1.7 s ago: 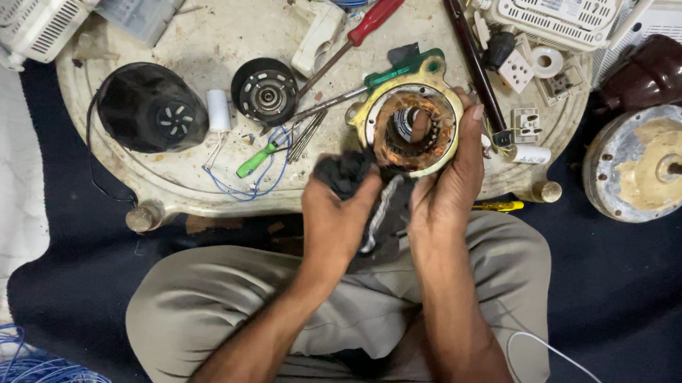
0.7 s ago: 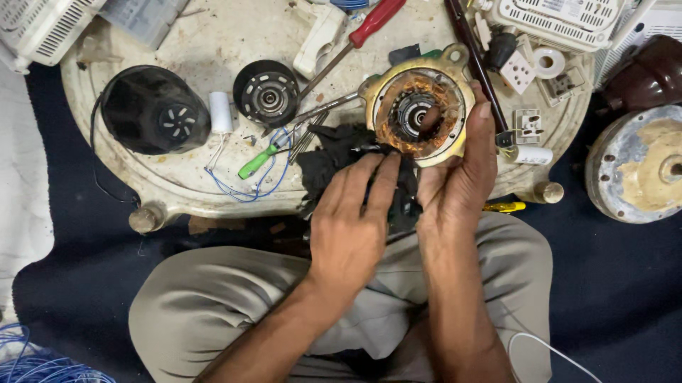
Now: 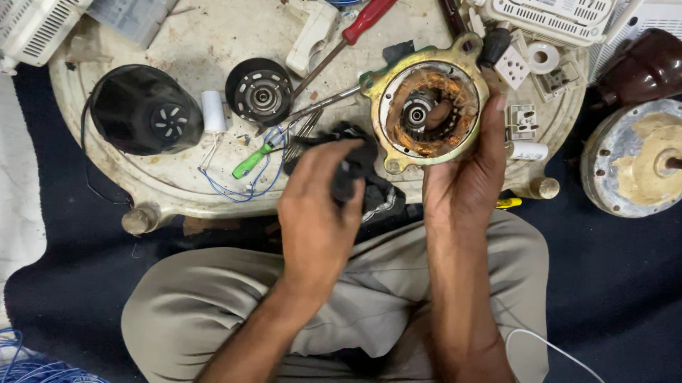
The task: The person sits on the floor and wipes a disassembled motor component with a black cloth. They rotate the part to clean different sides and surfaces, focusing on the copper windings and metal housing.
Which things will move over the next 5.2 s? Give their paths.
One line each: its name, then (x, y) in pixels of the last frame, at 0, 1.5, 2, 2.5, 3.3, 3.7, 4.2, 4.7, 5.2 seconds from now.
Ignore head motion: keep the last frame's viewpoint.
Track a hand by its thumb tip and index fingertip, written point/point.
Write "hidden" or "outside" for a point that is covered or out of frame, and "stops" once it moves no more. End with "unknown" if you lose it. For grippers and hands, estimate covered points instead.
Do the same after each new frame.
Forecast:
motor stator with copper windings and brass housing: (428, 109) (395, 147) (379, 156) (387, 176) (384, 131) (383, 136) (386, 146) (360, 154) (377, 161)
black cloth: (352, 172) (335, 144) (312, 144) (347, 156) (328, 129) (316, 121) (311, 126) (306, 119) (338, 134)
left hand: (356, 185)/(350, 143) (347, 156)/(334, 110) (311, 142)/(295, 124) (352, 161)/(344, 123) (326, 141)/(308, 106) (370, 171)/(371, 125) (374, 179)/(383, 139) (308, 126)/(293, 96) (344, 145)/(338, 105)
right hand: (502, 104)/(484, 74) (425, 130)/(418, 121) (414, 130)/(401, 123) (397, 136)/(392, 120) (445, 107)/(404, 99) (399, 118)/(386, 107) (386, 127)/(378, 119) (377, 128)/(369, 126) (424, 108)/(386, 124)

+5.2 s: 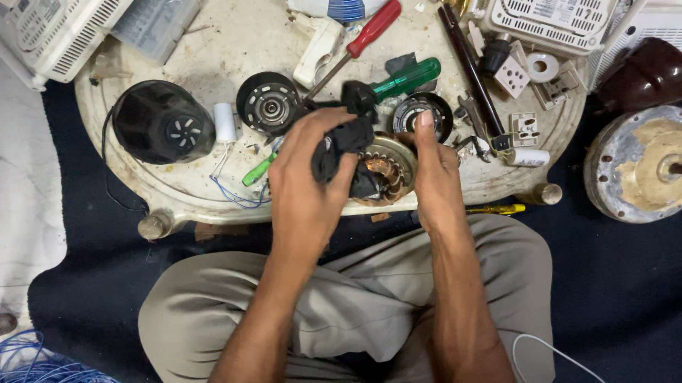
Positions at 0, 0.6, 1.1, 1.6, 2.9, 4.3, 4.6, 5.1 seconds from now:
motor stator with copper windings and brass housing: (384, 170) (388, 181) (385, 184) (388, 165) (400, 142) (407, 183) (406, 191) (408, 193)
black cloth: (344, 144) (343, 160) (344, 165) (333, 147) (355, 172) (375, 180) (378, 176) (381, 179)
left hand: (350, 154)/(344, 116) (357, 158)/(353, 133) (365, 157)/(343, 132) (356, 171)/(348, 145) (401, 205)/(398, 169) (375, 189)/(401, 155) (369, 186)/(391, 150) (372, 193)/(390, 152)
right hand: (428, 119)/(393, 135) (436, 115)/(395, 149) (426, 119)/(391, 149) (418, 126)/(382, 131) (450, 129)/(394, 107) (433, 153)/(391, 128) (432, 156)/(385, 135) (432, 144)/(382, 135)

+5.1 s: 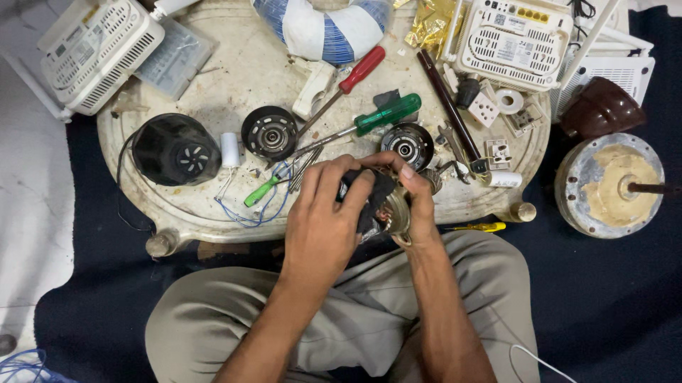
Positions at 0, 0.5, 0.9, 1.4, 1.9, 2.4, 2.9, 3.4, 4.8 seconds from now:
motor stator with copper windings and brass housing: (391, 211) (389, 211) (388, 216) (412, 208) (418, 203) (409, 211) (407, 211) (415, 199) (406, 195)
black cloth: (364, 195) (363, 204) (356, 202) (342, 216) (334, 194) (318, 185) (322, 178) (328, 191) (358, 187)
left hand: (357, 208)/(370, 172) (373, 219)/(387, 180) (374, 222)/(388, 176) (321, 177)/(316, 160) (323, 176)/(309, 154) (380, 213)/(404, 182) (370, 214)/(398, 179) (325, 173)/(316, 151) (356, 205)/(373, 158)
right hand: (408, 167)/(367, 163) (408, 152)/(359, 166) (385, 169)/(364, 171) (436, 170)/(390, 163) (453, 156)/(393, 146) (415, 173)/(375, 152) (416, 176)/(381, 152) (451, 164)/(403, 147) (461, 174)/(391, 150)

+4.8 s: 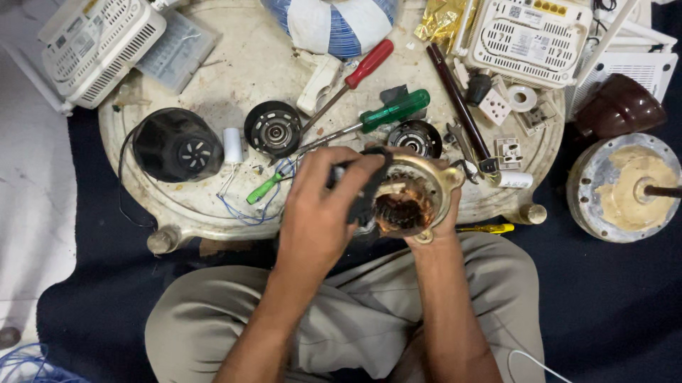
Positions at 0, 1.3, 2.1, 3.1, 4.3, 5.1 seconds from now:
motor stator with copper windings and brass housing: (408, 198) (426, 196) (427, 204) (448, 202) (414, 187) (424, 174)
black cloth: (360, 189) (366, 199) (366, 198) (374, 219) (333, 218) (346, 217)
left hand: (357, 207)/(375, 159) (371, 206)/(372, 169) (366, 220)/(391, 167) (372, 204)/(379, 172) (316, 177)/(311, 162) (348, 189)/(344, 168)
right hand: (465, 176)/(393, 151) (479, 175)/(429, 155) (462, 166)/(420, 164) (491, 173)/(448, 158) (450, 151)/(421, 147) (450, 162)/(428, 154)

